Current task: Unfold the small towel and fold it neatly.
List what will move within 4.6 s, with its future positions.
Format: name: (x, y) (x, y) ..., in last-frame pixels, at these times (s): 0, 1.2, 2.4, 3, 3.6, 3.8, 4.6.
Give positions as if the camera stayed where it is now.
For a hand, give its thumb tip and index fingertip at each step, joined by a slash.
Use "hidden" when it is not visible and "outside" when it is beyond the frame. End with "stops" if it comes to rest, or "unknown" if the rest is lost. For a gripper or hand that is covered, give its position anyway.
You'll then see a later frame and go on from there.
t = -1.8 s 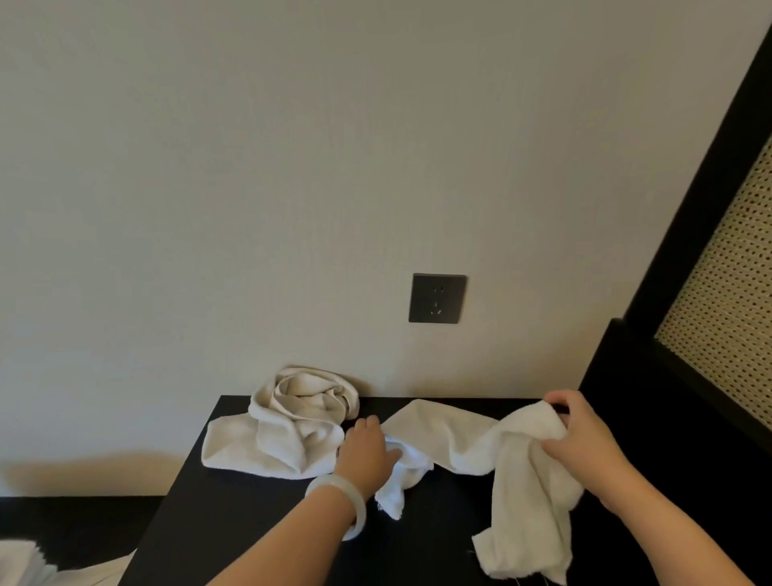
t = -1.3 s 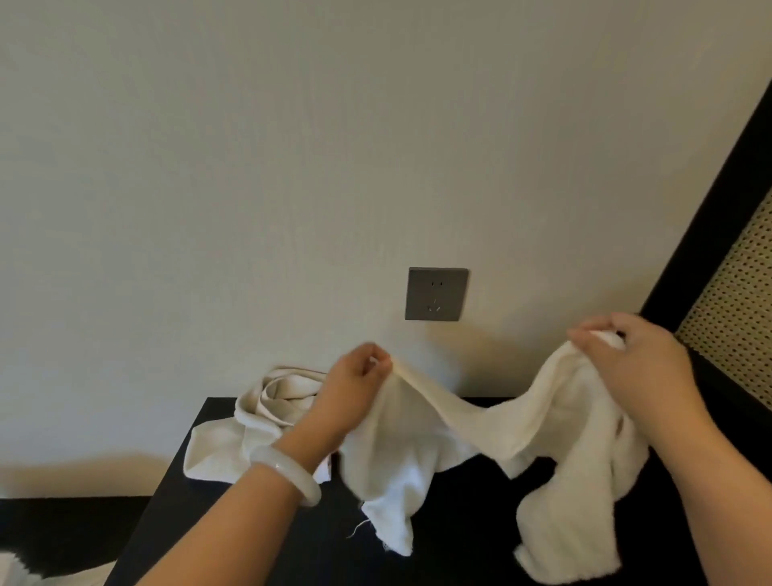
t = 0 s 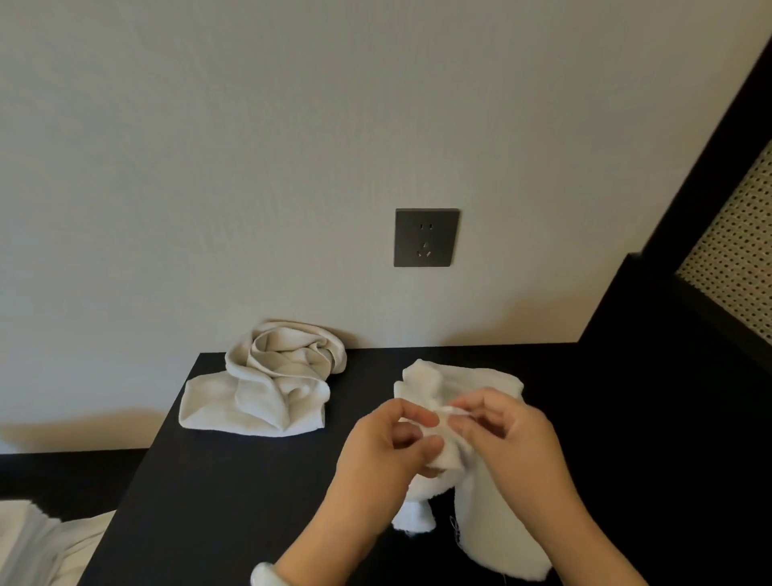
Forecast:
small white towel with frayed edges: (464, 453) (456, 467) (439, 360) (440, 356) (420, 422) (420, 441) (431, 482)
left hand: (438, 442)/(435, 430) (318, 472)/(331, 473) (225, 262)/(228, 257) (255, 272)/(260, 260) (288, 522)/(285, 526) outside/(292, 585) (386, 567)/(384, 500)
right hand: (451, 417)/(445, 409) (563, 443)/(558, 438) (649, 266)/(639, 253) (654, 258)/(639, 245) (575, 527)/(559, 520) (586, 571)/(569, 555) (439, 554)/(439, 487)

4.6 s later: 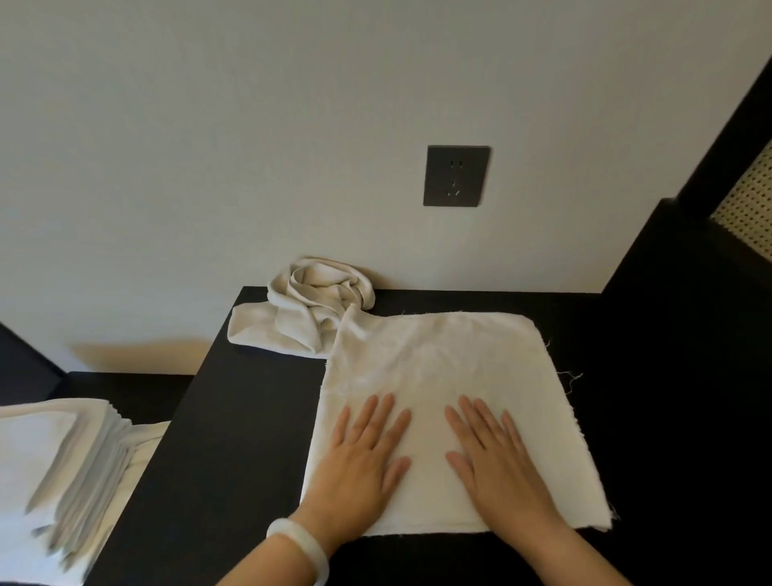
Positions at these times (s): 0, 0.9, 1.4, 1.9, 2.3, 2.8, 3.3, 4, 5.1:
left hand: (405, 456)/(406, 407) (386, 355)/(364, 328) (388, 339)/(375, 309) (365, 352)/(357, 321) (339, 380)/(335, 378) (342, 393)/(325, 399) (338, 395)/(326, 398) (330, 396)/(321, 407) (330, 383)/(329, 370)
right hand: (452, 451)/(454, 401) (469, 354)/(487, 326) (525, 337)/(551, 313) (529, 354)/(554, 329) (542, 404)/(557, 403) (546, 395)/(544, 408) (544, 414)/(548, 403) (560, 405)/(556, 409) (554, 407)/(567, 394)

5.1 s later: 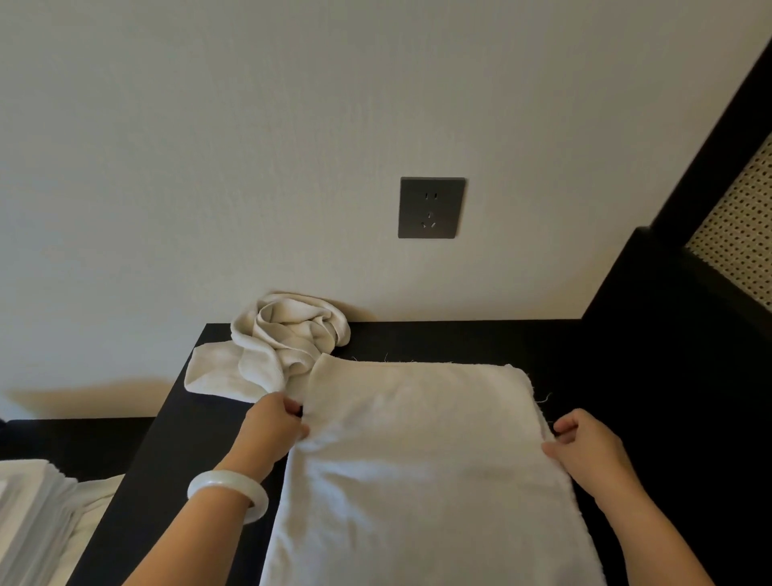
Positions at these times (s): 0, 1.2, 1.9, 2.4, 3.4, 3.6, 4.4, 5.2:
small white towel with frayed edges: (425, 471) (425, 453) (422, 448) (420, 452) stops
left hand: (303, 434)/(301, 419) (311, 353)/(331, 363) (314, 350)/(324, 353) (332, 344)/(328, 340) (406, 430)/(403, 386) (407, 432)/(404, 391) (402, 401)/(389, 366) (332, 498)/(320, 442)
right hand: (543, 448)/(555, 433) (516, 391)/(501, 376) (504, 362)/(502, 367) (500, 361)/(500, 359) (528, 387)/(531, 389) (517, 372)/(523, 353) (451, 390)/(468, 353) (519, 498)/(544, 449)

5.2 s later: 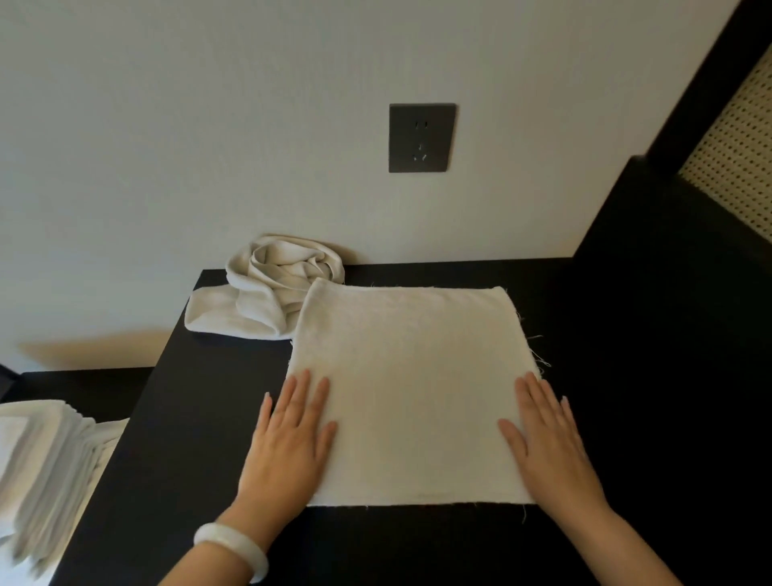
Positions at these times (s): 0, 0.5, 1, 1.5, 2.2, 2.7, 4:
small white towel with frayed edges: (416, 393) (413, 393) (416, 384) (416, 374) (411, 368) (418, 425) (422, 409)
left hand: (331, 417)/(319, 369) (298, 473)/(277, 451) (284, 455)/(298, 439) (289, 406)/(290, 424) (306, 342)/(300, 359) (273, 383)/(271, 401) (284, 413)/(274, 409)
right hand: (505, 414)/(530, 372) (554, 484)/(569, 451) (558, 538)/(539, 496) (544, 425)/(540, 433) (505, 340)/(513, 330) (523, 367)/(528, 367) (312, 393)/(289, 351)

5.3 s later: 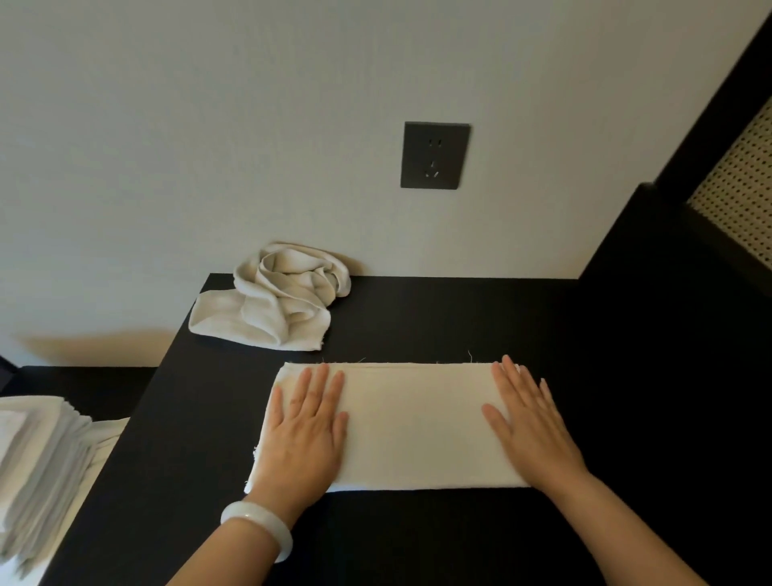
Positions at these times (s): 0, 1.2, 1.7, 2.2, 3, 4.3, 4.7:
small white towel with frayed edges: (413, 425) (413, 425) (405, 423) (390, 429) outside outside outside
left hand: (340, 413)/(335, 365) (358, 410)/(354, 366) (284, 415)/(263, 394) (261, 433)/(267, 430) outside outside outside
right hand: (489, 401)/(501, 359) (450, 395)/(459, 354) (515, 406)/(543, 374) (478, 399)/(489, 390) (6, 505)/(38, 467) outside/(9, 451) outside

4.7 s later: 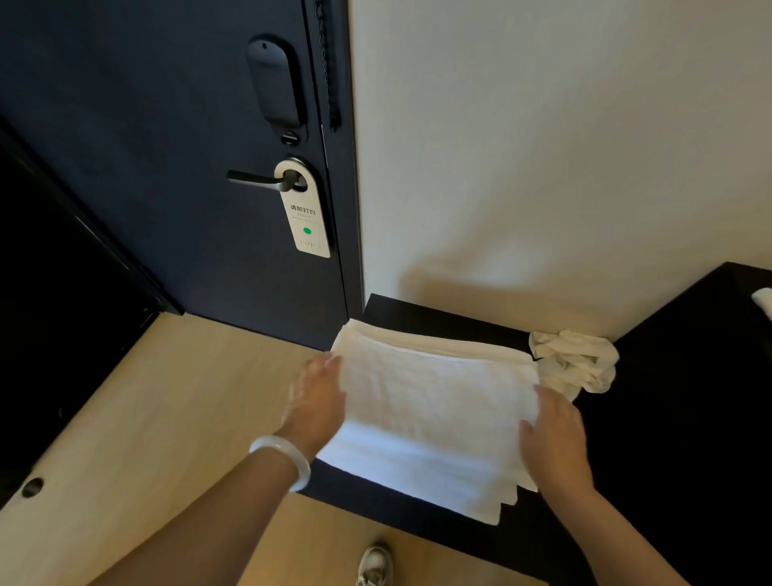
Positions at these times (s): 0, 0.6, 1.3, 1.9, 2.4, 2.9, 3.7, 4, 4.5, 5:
off-white hemmed towel: (764, 301) (764, 301) (764, 301) (764, 301) outside outside outside outside outside outside
left hand: (343, 385)/(338, 353) (418, 416)/(411, 379) outside outside outside outside outside outside outside outside
right hand: (522, 416)/(539, 384) (519, 436)/(527, 399) outside outside outside outside outside outside outside outside

